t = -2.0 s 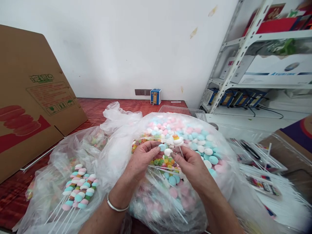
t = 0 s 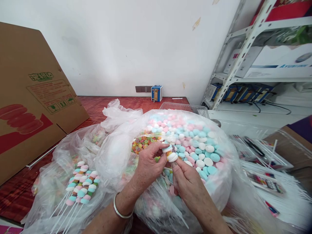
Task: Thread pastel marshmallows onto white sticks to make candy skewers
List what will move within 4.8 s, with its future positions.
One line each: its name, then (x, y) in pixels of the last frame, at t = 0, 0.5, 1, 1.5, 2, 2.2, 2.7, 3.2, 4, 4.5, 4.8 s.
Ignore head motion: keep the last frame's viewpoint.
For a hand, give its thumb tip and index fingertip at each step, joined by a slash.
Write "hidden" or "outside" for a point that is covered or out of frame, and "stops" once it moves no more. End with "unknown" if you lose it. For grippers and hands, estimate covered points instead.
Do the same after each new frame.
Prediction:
marshmallow skewer on white stick: (172, 157) (161, 153) (175, 163) (161, 156) (155, 157) (157, 158) (160, 156) (158, 162) (163, 162) (173, 170) (173, 164)
blue and white marshmallow pair: (167, 149) (157, 143) (163, 154) (156, 148) (150, 151) (151, 151) (156, 150) (153, 154) (159, 152) (171, 162) (172, 158)
left hand: (167, 154)/(170, 147) (157, 134)/(162, 140) (168, 146)/(178, 161) (135, 142)/(143, 140) (141, 146)/(144, 144) (143, 148)/(145, 145) (138, 149)/(144, 149) (145, 142)/(146, 144) (159, 142)/(163, 141) (171, 149)/(177, 162) (170, 150)/(179, 157)
right hand: (172, 161)/(169, 171) (172, 172)/(169, 172) (174, 177)/(170, 173) (168, 163)/(168, 172) (162, 166)/(163, 174) (163, 167)/(163, 175) (167, 166)/(166, 175) (166, 172)/(163, 178) (172, 177)/(164, 168) (177, 180)/(169, 176) (174, 171)/(167, 175)

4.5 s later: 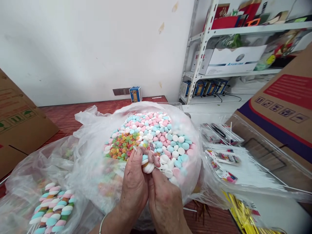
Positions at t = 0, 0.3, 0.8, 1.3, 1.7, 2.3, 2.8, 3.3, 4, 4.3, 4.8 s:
marshmallow skewer on white stick: (148, 166) (148, 161) (178, 135) (184, 134) (177, 136) (175, 146) (172, 148) (167, 168) (166, 168) (160, 166) (155, 165)
blue and white marshmallow pair: (145, 159) (147, 155) (175, 130) (181, 128) (174, 131) (171, 140) (167, 141) (160, 161) (160, 161) (154, 158) (149, 161)
purple gummy ring: hidden hidden (172, 127) (179, 124) (170, 127) (166, 135) (162, 136) (156, 155) hidden hidden hidden
pink and white marshmallow pair: hidden hidden hidden hidden (164, 152) (167, 160) (163, 153) (148, 145) (154, 147) (151, 147) (145, 151)
left hand: (141, 147)/(149, 158) (142, 147)/(153, 153) (166, 149)/(172, 150) (168, 146)/(169, 146) (167, 152)/(166, 150) (169, 161)/(167, 156) (167, 157)/(164, 152) (154, 147)/(150, 143) (157, 152)/(155, 145) (149, 144)/(151, 144) (144, 148)/(145, 138)
right hand: (153, 175)/(147, 172) (150, 167)/(145, 173) (182, 143)/(181, 145) (183, 141)/(184, 144) (182, 142)/(182, 142) (172, 154)/(166, 154) (166, 155)/(162, 149) (166, 179)/(160, 183) (162, 177)/(157, 183) (156, 175)/(151, 184) (155, 176)/(151, 182)

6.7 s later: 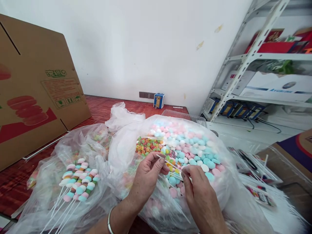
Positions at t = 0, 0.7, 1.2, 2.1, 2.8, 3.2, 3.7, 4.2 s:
white skewer stick: (170, 163) (226, 172) (216, 182) (181, 162) (195, 169) (200, 166) (194, 171) (179, 177)
blue and white marshmallow pair: hidden hidden hidden (168, 151) (186, 177) (178, 165) (175, 163) (172, 158)
left hand: (165, 157)/(165, 158) (170, 152)/(175, 156) (180, 158)/(182, 161) (169, 150)/(166, 147) (186, 181)/(186, 166) (184, 171)/(179, 164) (182, 168)/(178, 160) (178, 163)/(173, 155)
right hand: (184, 173)/(182, 175) (226, 177)/(222, 169) (217, 189)/(209, 181) (188, 169)/(187, 174) (184, 167)/(186, 176) (189, 164)/(185, 163) (188, 171)/(182, 169) (182, 187)/(169, 194)

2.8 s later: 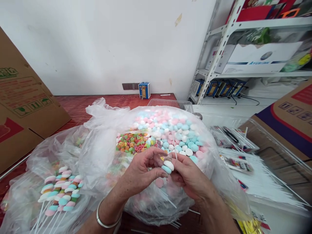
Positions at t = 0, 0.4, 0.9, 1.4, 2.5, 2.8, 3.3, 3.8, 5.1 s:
white skewer stick: (176, 157) (181, 152) (176, 158) (163, 167) (169, 154) (157, 151) (153, 154) (146, 155) (158, 154)
blue and white marshmallow pair: (168, 167) (159, 157) (157, 154) (154, 150) (168, 150) (154, 149) (151, 153) (145, 154) (157, 153)
left hand: (168, 171)/(168, 155) (165, 161)/(160, 155) (163, 158)/(161, 150) (160, 154)/(155, 147) (134, 145)/(140, 137) (135, 148)/(141, 147) (128, 149)/(134, 149) (134, 145)/(135, 146) (133, 137)/(136, 139)
right hand: (165, 157)/(169, 165) (169, 153)/(168, 152) (169, 160)/(165, 159) (164, 178)/(155, 185) (170, 162)/(168, 164) (166, 159)/(163, 160) (163, 160)/(161, 165) (156, 160)/(156, 166) (161, 160)/(160, 162)

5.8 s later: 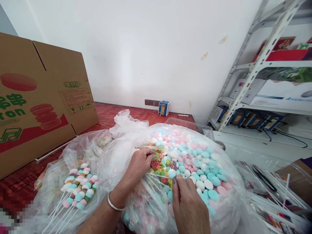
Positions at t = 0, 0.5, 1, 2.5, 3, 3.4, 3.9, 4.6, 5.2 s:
white skewer stick: (173, 175) (173, 176) (184, 182) (202, 176) (202, 176) (198, 174) (185, 194) (183, 190) (194, 178)
blue and white marshmallow pair: (172, 174) (172, 174) (183, 180) (202, 174) (201, 175) (198, 173) (186, 195) (183, 190) (195, 179)
green gummy ring: hidden (168, 163) hidden (200, 168) (200, 169) (197, 166) (183, 186) (181, 181) (193, 172)
blue and white marshmallow pair: hidden hidden hidden (194, 185) (187, 181) (186, 177) (175, 163) (179, 166) (191, 166)
left hand: (153, 154)/(156, 157) (167, 165)/(167, 157) (178, 178)/(185, 176) (189, 186)/(189, 185) (189, 186)/(188, 177) (192, 183)/(188, 175) (179, 167)/(174, 161) (179, 171)/(178, 165) (159, 155)/(165, 149)
right hand: (176, 181)/(173, 183) (180, 189)/(172, 182) (189, 195)/(180, 198) (196, 182)/(196, 183) (192, 183)/(189, 175) (194, 183)/(188, 178) (188, 207)/(179, 216) (186, 199)/(177, 210) (193, 187)/(194, 202)

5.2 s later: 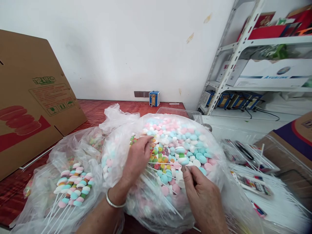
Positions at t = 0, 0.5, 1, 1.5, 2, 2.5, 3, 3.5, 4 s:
white skewer stick: (183, 160) (169, 164) (164, 164) (169, 164) (167, 165) (166, 165) (164, 166) (171, 169) (206, 156)
blue and white marshmallow pair: (184, 161) (169, 165) (164, 165) (170, 166) (167, 165) (167, 166) (165, 167) (171, 170) (207, 157)
green gummy ring: (182, 155) (167, 159) (162, 160) (168, 160) (165, 160) (165, 161) (162, 161) (170, 165) (205, 153)
blue and white marshmallow pair: (180, 150) (165, 154) (160, 154) (166, 154) (163, 155) (163, 155) (160, 156) (169, 162) (202, 148)
yellow-green gummy ring: hidden hidden hidden hidden hidden (162, 150) (174, 148) (186, 146) (198, 144)
left hand: (150, 145)/(155, 138) (146, 141)/(152, 143) (157, 145)/(157, 147) (148, 141)/(152, 143) (150, 145)/(153, 148) (162, 149)/(162, 146) (162, 146)/(161, 140) (173, 153)/(175, 159) (182, 150)/(183, 146)
right hand: (182, 168)/(184, 180) (171, 170)/(173, 183) (167, 171)/(167, 181) (172, 172)/(173, 186) (170, 172)/(171, 184) (169, 172)/(170, 185) (170, 178)/(164, 181) (176, 179)/(169, 183) (205, 163)/(206, 168)

